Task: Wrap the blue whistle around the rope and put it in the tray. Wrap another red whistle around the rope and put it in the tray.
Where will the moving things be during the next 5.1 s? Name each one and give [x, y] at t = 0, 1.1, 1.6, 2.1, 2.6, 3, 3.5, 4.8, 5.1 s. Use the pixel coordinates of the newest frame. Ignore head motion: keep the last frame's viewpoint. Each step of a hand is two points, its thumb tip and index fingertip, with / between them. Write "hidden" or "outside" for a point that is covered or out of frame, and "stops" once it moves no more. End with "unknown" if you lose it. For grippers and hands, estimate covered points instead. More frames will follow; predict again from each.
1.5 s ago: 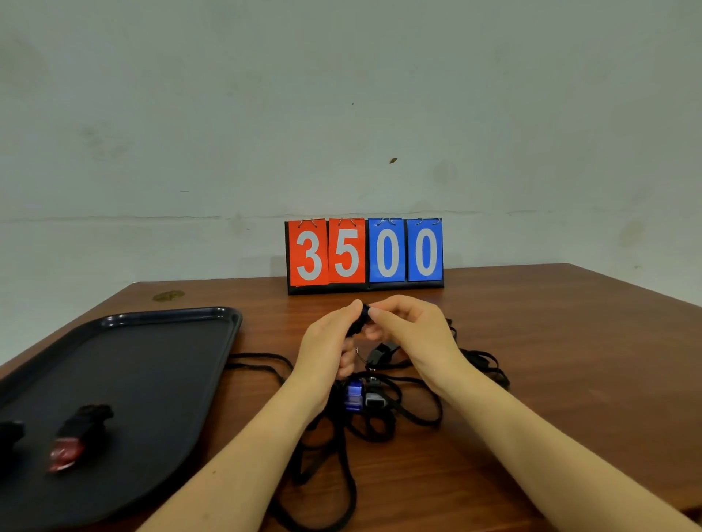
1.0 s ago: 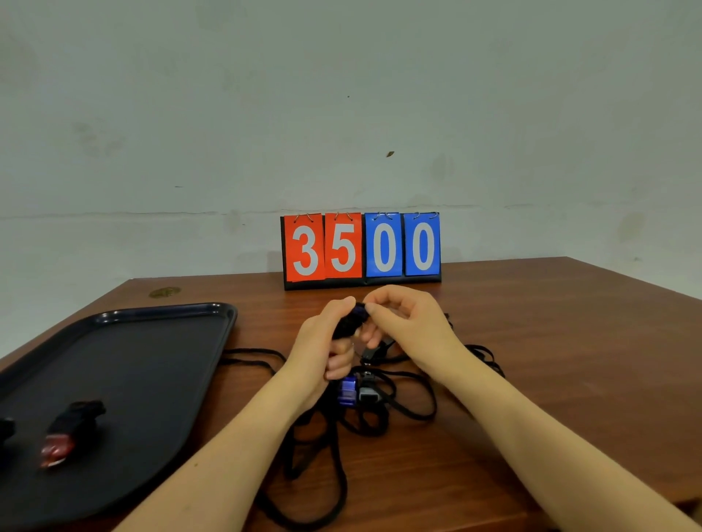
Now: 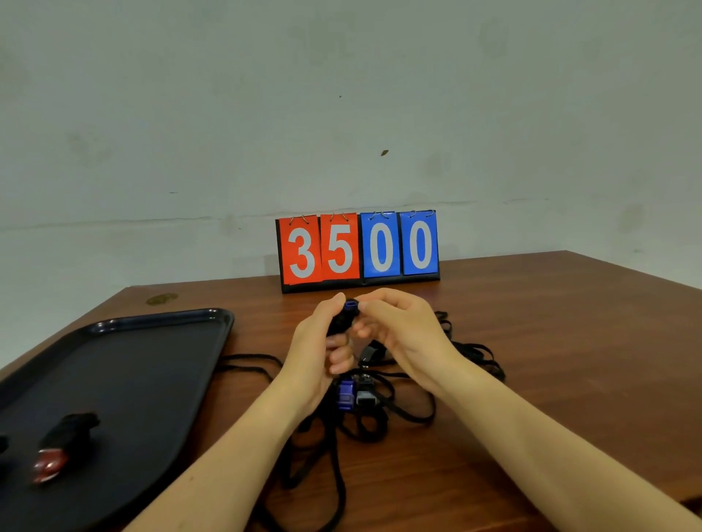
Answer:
blue whistle with black rope: [343, 317] [343, 309] [344, 311] [379, 302] [378, 310] [191, 391] [154, 434] [143, 436] [143, 436]
left hand: [346, 296]/[359, 324] [338, 286]/[354, 330] [340, 288]/[358, 325] [339, 286]/[365, 313] [331, 295]/[331, 300] [25, 379]/[46, 376] outside [340, 336]/[348, 318] [345, 336]/[343, 324]
right hand: [361, 304]/[349, 306] [355, 304]/[344, 315] [357, 298]/[349, 316] [374, 287]/[369, 302] [366, 292]/[370, 287] [154, 386]/[165, 367] [112, 419]/[127, 415] [353, 354]/[354, 336] [361, 348]/[354, 333]

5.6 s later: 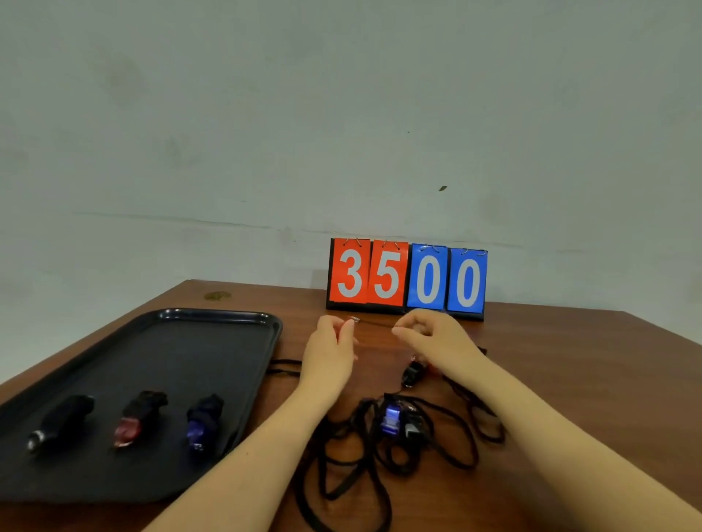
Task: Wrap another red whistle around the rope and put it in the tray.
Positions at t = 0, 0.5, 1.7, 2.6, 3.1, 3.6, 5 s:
red whistle with black rope: [344, 332] [303, 327] [379, 353] [324, 314] [344, 312] [368, 339] [403, 335]
left hand: [349, 316]/[348, 321] [292, 310]/[307, 305] [388, 320]/[400, 338] [328, 304]/[336, 303] [344, 293]/[359, 295] [370, 322]/[382, 328] [393, 329]/[404, 316]
right hand: [391, 327]/[392, 331] [434, 324]/[449, 349] [440, 309]/[433, 328] [467, 326]/[475, 317] [377, 348]/[378, 370] [434, 320]/[420, 333] [414, 318]/[406, 323]

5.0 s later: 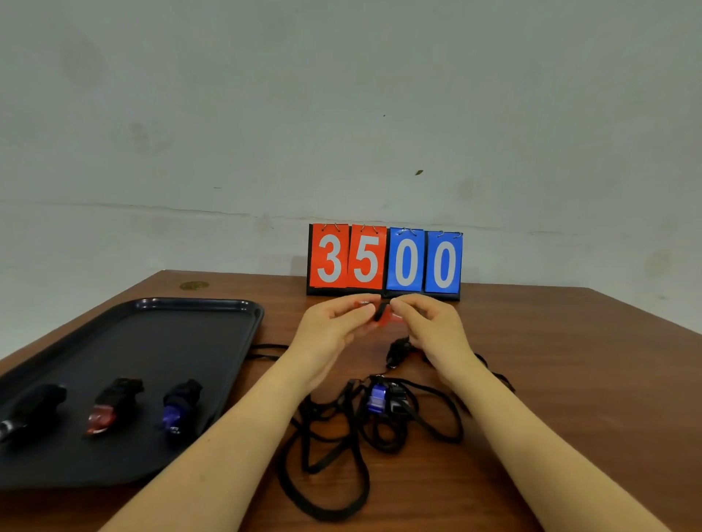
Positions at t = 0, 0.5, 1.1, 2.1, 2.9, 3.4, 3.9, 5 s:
red whistle with black rope: [382, 314] [372, 308] [362, 324] [362, 305] [387, 316] [363, 308] [364, 333] [373, 313]
left hand: [372, 308]/[382, 296] [357, 301]/[360, 291] [354, 313]/[355, 299] [349, 298]/[353, 287] [374, 306]/[383, 293] [352, 302]/[355, 290] [363, 320]/[368, 308] [357, 308]/[359, 296]
right hand: [392, 298]/[384, 303] [367, 325]/[351, 326] [380, 313]/[371, 331] [362, 331]/[358, 352] [395, 299]/[388, 311] [366, 329]/[366, 352] [374, 325]/[371, 341] [372, 325]/[364, 343]

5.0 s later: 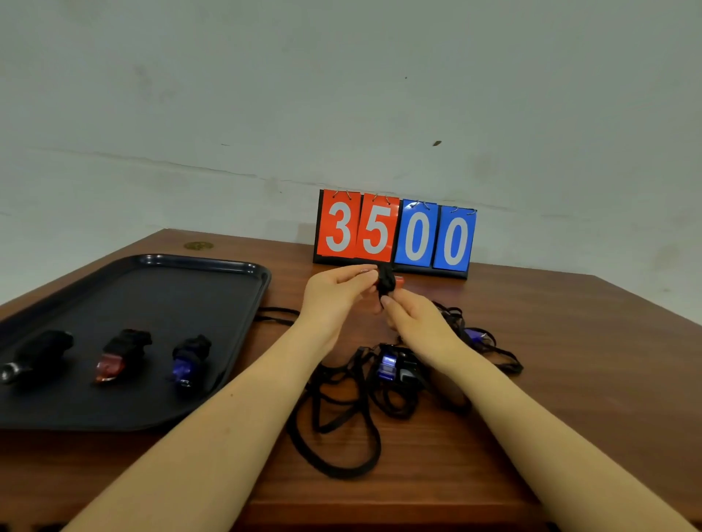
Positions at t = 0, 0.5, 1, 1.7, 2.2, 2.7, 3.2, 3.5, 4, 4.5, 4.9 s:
red whistle with black rope: [386, 282] [372, 272] [372, 283] [393, 277] [390, 278] [368, 276] [363, 282] [370, 285] [358, 291] [373, 292] [381, 291]
left hand: [371, 275]/[373, 264] [358, 268]/[360, 254] [359, 271]/[365, 259] [382, 272]/[397, 264] [393, 270]/[405, 269] [362, 250]/[383, 273] [370, 264]/[377, 273] [381, 265]/[385, 275] [366, 274]/[370, 288] [371, 273]/[374, 284] [371, 275]/[379, 279]
right hand: [385, 294]/[375, 311] [389, 292]/[377, 296] [386, 290]/[380, 291] [405, 270]/[398, 275] [400, 271]/[394, 281] [385, 283]/[381, 283] [390, 276]/[389, 272] [414, 262]/[409, 258] [374, 297]/[372, 294] [392, 283]/[385, 275] [397, 279]/[388, 273]

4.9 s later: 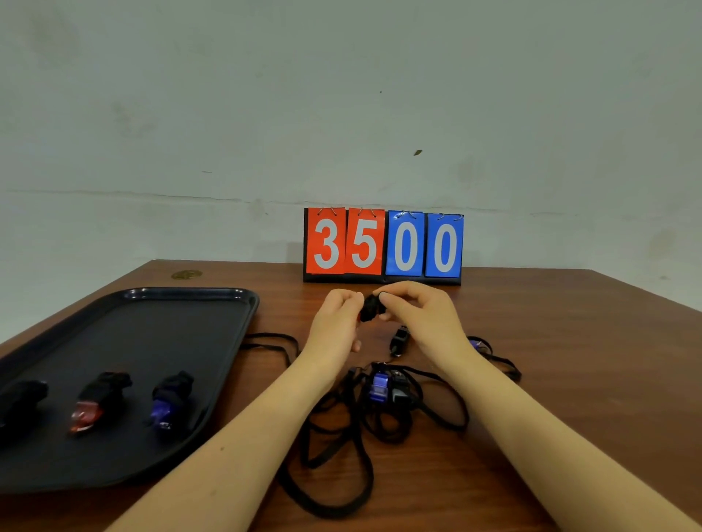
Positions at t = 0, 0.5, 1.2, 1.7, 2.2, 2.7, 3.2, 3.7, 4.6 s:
red whistle with black rope: [369, 308] [365, 308] [362, 310] [367, 308] [356, 307] [353, 301] [353, 305] [351, 305] [391, 296]
left hand: [357, 292]/[366, 296] [354, 296]/[370, 294] [361, 292]/[371, 296] [365, 291]/[371, 292] [361, 286]/[371, 296] [354, 279]/[369, 302] [354, 279]/[371, 290] [353, 281]/[366, 281] [361, 297]/[367, 288]
right hand: [383, 295]/[373, 289] [386, 293]/[375, 298] [377, 297]/[370, 298] [377, 303]/[370, 302] [375, 296]/[367, 297] [370, 289]/[365, 287] [363, 302]/[357, 286] [365, 299]/[356, 286] [386, 290]/[392, 266]

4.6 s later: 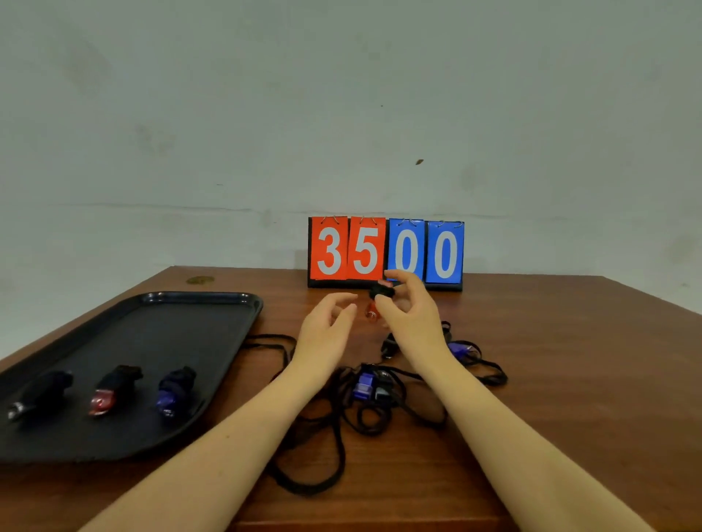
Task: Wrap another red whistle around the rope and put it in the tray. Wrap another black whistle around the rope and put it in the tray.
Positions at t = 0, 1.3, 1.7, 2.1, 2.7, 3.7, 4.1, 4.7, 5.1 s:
red whistle with black rope: [378, 301] [81, 352] stops
black whistle with black rope: [389, 347] [389, 347] [389, 347] [389, 347] [396, 345] [316, 277] [277, 270] [286, 279] [322, 278]
left hand: [351, 301]/[358, 293] outside/[24, 366] outside/[4, 354] [87, 327]/[105, 320] [403, 330]/[387, 323] [316, 270]/[317, 266] [278, 263]/[286, 257] [295, 273]/[296, 270] [332, 275]/[324, 266]
right hand: [374, 295]/[381, 273] [79, 337]/[92, 339] [91, 330]/[117, 313] [240, 317]/[232, 313] [434, 355]/[431, 349] [365, 305]/[359, 325] [372, 299]/[369, 309] [471, 258]/[460, 257] [414, 285]/[409, 303]

